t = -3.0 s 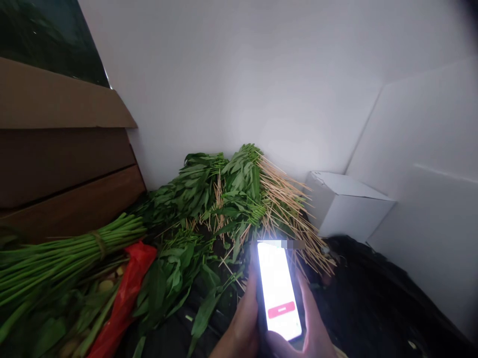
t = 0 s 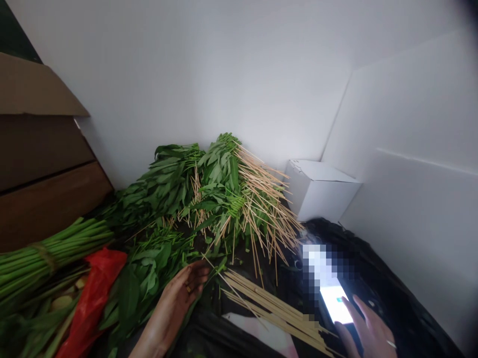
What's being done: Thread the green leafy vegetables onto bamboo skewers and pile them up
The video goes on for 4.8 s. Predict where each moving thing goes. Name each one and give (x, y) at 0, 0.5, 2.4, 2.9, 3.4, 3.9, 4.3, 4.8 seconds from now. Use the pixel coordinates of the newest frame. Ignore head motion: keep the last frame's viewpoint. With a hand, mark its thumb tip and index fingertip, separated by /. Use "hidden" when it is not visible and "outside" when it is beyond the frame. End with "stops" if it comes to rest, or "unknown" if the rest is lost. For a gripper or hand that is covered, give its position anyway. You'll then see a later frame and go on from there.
black smartphone: (331, 293) (326, 284) (264, 302) (264, 303) (261, 303) stops
left hand: (194, 268)/(203, 263) (193, 267)/(203, 263) (238, 277)/(269, 275) (247, 280)/(267, 276) (240, 276)/(265, 282) (232, 273)/(265, 277) stops
right hand: (341, 325)/(338, 296) (324, 293)/(350, 273) unknown

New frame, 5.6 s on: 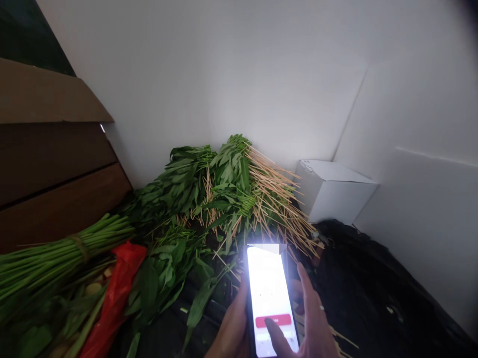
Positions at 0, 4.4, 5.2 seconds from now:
black smartphone: (271, 298) (251, 285) (319, 277)
left hand: (247, 271)/(275, 277) (257, 290)/(267, 266) (239, 273)/(260, 275)
right hand: (273, 312)/(303, 268) (261, 315)/(279, 269) (315, 294)/(351, 267)

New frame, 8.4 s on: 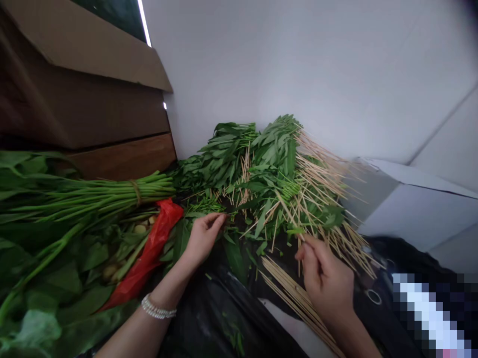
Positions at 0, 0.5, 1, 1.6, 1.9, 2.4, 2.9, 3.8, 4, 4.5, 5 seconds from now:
bamboo skewer with greens: (298, 232) (254, 253) (252, 256) (256, 251) (256, 251) (257, 252) stops
left hand: (227, 216)/(230, 218) (222, 226)/(223, 225) (228, 221)/(226, 220) (229, 222)/(229, 216) (226, 215)/(225, 216) (226, 219)/(226, 210) (227, 220)/(228, 210) (229, 221)/(232, 216) (230, 222)/(233, 218) (229, 222)/(233, 219) (232, 225)/(236, 222)
right hand: (308, 251)/(300, 239) (268, 268)/(257, 260) (263, 269)/(252, 264) (269, 269)/(259, 258) stops

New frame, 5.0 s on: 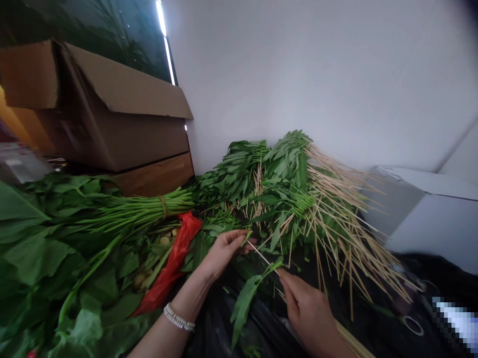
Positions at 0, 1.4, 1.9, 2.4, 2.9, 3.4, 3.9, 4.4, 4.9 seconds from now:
bamboo skewer with greens: (272, 267) (273, 264) (298, 256) (273, 265) (262, 278) (262, 278) (271, 266) stops
leafy green sprig: (245, 249) (255, 275) (278, 278) (251, 288) (237, 300) (237, 300) (249, 285) stops
leafy green sprig: hidden hidden hidden hidden (233, 241) (235, 233) (235, 251) stops
left hand: (248, 236)/(251, 234) (268, 257)/(268, 260) (232, 226)/(235, 226) (240, 243)/(242, 240) (246, 246)/(250, 239) (244, 234)/(247, 227) (245, 231)/(246, 230) (253, 240)/(253, 237) (246, 234)/(246, 231)
right hand: (288, 285)/(274, 272) (286, 283)/(272, 269) (303, 275)/(294, 269) (287, 285)/(277, 278) (278, 293)/(268, 295) (278, 293)/(269, 294) (286, 283)/(274, 278) stops

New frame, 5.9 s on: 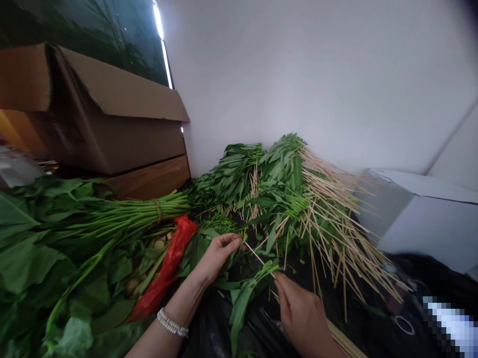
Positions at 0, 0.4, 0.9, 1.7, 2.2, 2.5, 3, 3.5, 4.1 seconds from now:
bamboo skewer with greens: (267, 268) (266, 270) (267, 266) (324, 245) (317, 246) (316, 245) (311, 246) (266, 267) (266, 269)
leafy green sprig: (244, 288) (242, 290) (243, 287) (306, 282) (299, 280) (297, 279) (288, 273) (248, 296) (247, 298)
leafy green sprig: (230, 259) (230, 262) (240, 267) (270, 261) (264, 256) (266, 250) (268, 248) (232, 292) (230, 295)
leafy green sprig: hidden hidden hidden (213, 237) (212, 224) (212, 228) (226, 243) (226, 257) (228, 260)
left hand: (243, 239)/(244, 245) (244, 241)/(244, 246) (253, 248)/(257, 255) (237, 266)/(235, 257) (216, 229)/(210, 216) (209, 233)/(215, 224) (225, 247)/(231, 247) (237, 236)/(238, 230) (242, 242)/(240, 236)
right hand: (282, 287)/(270, 277) (283, 290)/(268, 281) (281, 284)/(270, 279) (322, 266)/(316, 264) (317, 265)/(311, 263) (317, 265)/(310, 263) (313, 266)/(306, 263) (278, 285)/(269, 283) (277, 286)/(266, 284)

